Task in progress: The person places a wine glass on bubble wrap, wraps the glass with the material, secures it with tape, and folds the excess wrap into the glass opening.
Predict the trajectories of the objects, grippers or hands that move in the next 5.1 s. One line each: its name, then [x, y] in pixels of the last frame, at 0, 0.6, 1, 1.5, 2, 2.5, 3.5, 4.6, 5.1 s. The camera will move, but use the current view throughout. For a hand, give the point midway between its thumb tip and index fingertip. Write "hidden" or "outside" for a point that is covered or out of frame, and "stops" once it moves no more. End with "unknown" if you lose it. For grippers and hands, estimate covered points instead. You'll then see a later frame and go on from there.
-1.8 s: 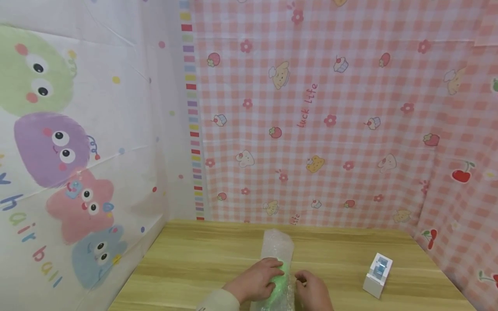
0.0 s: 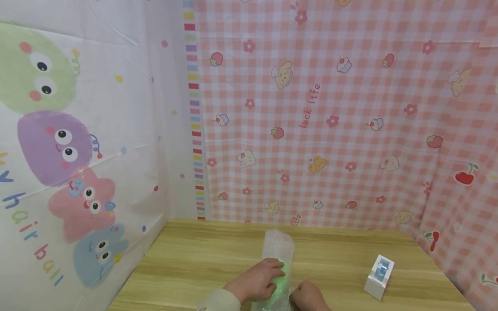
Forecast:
green wine glass in bubble wrap: [278, 275] [277, 275] [276, 274] [278, 274] [276, 274] [270, 274] stops
left hand: [278, 274] [276, 273] [274, 270] [271, 272] [269, 273] [262, 273] [261, 274] [262, 272] [260, 265]
right hand: [295, 293] [290, 288] [286, 282] [288, 274] [285, 269] [275, 267] [270, 271] [264, 277] [261, 282]

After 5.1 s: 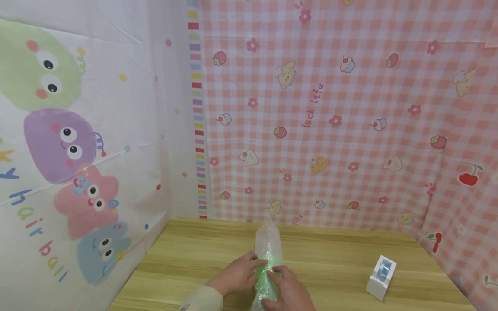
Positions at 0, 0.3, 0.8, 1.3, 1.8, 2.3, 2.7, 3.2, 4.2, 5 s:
right hand: [262, 281] [261, 283] [260, 282] [260, 282] [261, 281] [260, 281] [260, 281] [261, 281] [279, 287] [337, 259]

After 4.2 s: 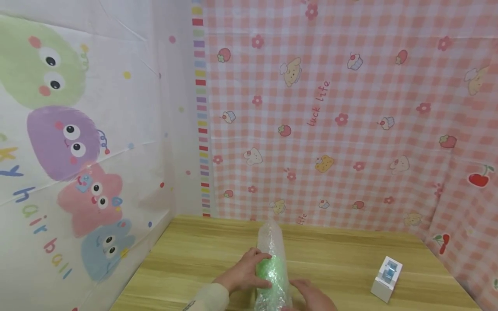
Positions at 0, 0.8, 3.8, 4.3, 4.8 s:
right hand: [283, 287] [342, 260] unknown

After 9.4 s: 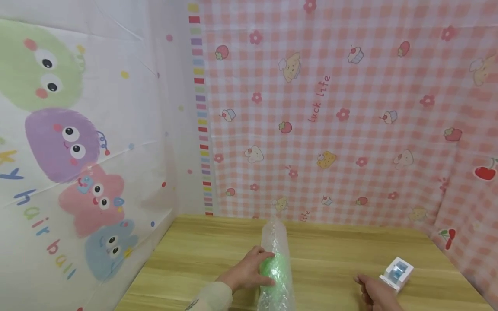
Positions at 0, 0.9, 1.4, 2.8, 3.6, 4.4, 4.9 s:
right hand: [349, 272] [295, 263] [284, 260] [281, 264] [282, 265] [286, 269] [282, 270]

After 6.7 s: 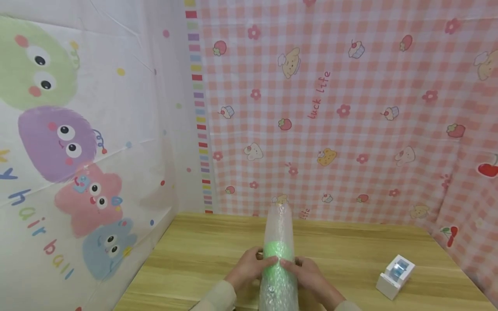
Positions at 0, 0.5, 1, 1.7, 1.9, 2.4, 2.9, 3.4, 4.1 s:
green wine glass in bubble wrap: [279, 260] [279, 249] stops
left hand: [270, 249] [270, 233] [272, 231] [271, 224] [272, 224] [274, 217] [279, 225] stops
right hand: [282, 256] [282, 241] [284, 238] [282, 241] stops

